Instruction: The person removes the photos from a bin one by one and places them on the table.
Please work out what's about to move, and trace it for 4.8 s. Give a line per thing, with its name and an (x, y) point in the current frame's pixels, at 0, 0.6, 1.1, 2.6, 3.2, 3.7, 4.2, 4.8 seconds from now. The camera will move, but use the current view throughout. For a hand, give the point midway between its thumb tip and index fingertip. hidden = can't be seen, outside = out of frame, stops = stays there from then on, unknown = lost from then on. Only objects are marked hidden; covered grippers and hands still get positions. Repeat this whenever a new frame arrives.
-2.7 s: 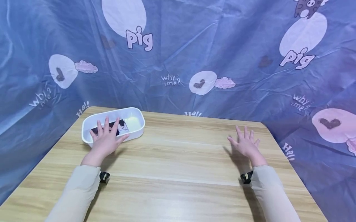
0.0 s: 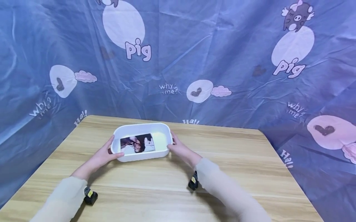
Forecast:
white plastic bin: (142, 142) (174, 156) (177, 163) stops
purple and white color photo: (137, 144) (167, 158) (169, 165) stops
left hand: (120, 145) (148, 157) (147, 163) (145, 164) stops
right hand: (172, 139) (205, 159) (210, 166) (184, 145) (172, 158) (174, 164) stops

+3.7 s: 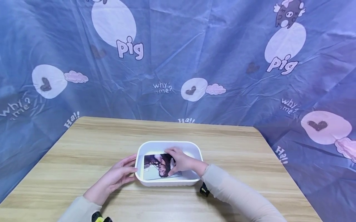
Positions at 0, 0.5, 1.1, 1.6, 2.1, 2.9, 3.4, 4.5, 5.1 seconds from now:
purple and white color photo: (162, 166) (162, 166) (162, 165) (163, 162) (178, 132) (199, 129) (192, 134) stops
right hand: (169, 164) (170, 166) (170, 164) (174, 153) (195, 134) (211, 134) (204, 138) (207, 127) (186, 128)

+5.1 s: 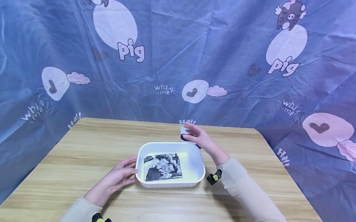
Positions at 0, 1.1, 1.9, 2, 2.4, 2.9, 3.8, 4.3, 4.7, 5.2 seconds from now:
black-and-white couple photo: (162, 167) (162, 167) (163, 168) (163, 168) (164, 168) (164, 167) (165, 164) (167, 159) (173, 147) (189, 130)
right hand: (188, 130) (169, 166) (170, 167) (170, 167) (170, 167) (171, 166) (175, 154) (181, 151) (189, 142) (206, 130)

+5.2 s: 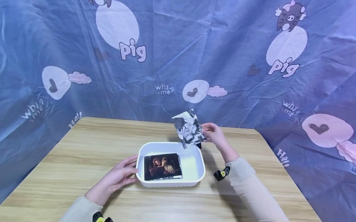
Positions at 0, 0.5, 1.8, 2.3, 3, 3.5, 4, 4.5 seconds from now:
black-and-white couple photo: (189, 129) (207, 124) (211, 138) stops
right hand: (206, 130) (221, 129) (225, 141) (226, 137) (202, 127) (172, 146) (166, 158) (169, 165)

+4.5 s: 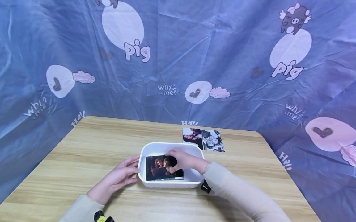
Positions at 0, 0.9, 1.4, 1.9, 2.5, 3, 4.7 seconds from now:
dark color photo: (165, 167) (165, 166) (165, 167) (165, 167) (167, 168) (172, 162) hidden
right hand: (170, 165) (171, 165) (172, 168) (172, 163) (176, 158) (184, 154) unknown

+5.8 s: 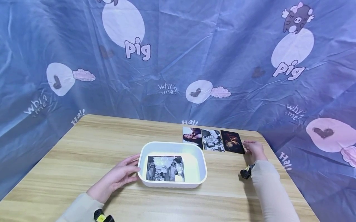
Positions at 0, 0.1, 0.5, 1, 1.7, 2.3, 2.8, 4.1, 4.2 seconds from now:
right hand: (248, 144) (249, 141) (234, 128) (194, 141) (180, 167) (181, 170) (181, 168) (186, 159) (188, 158)

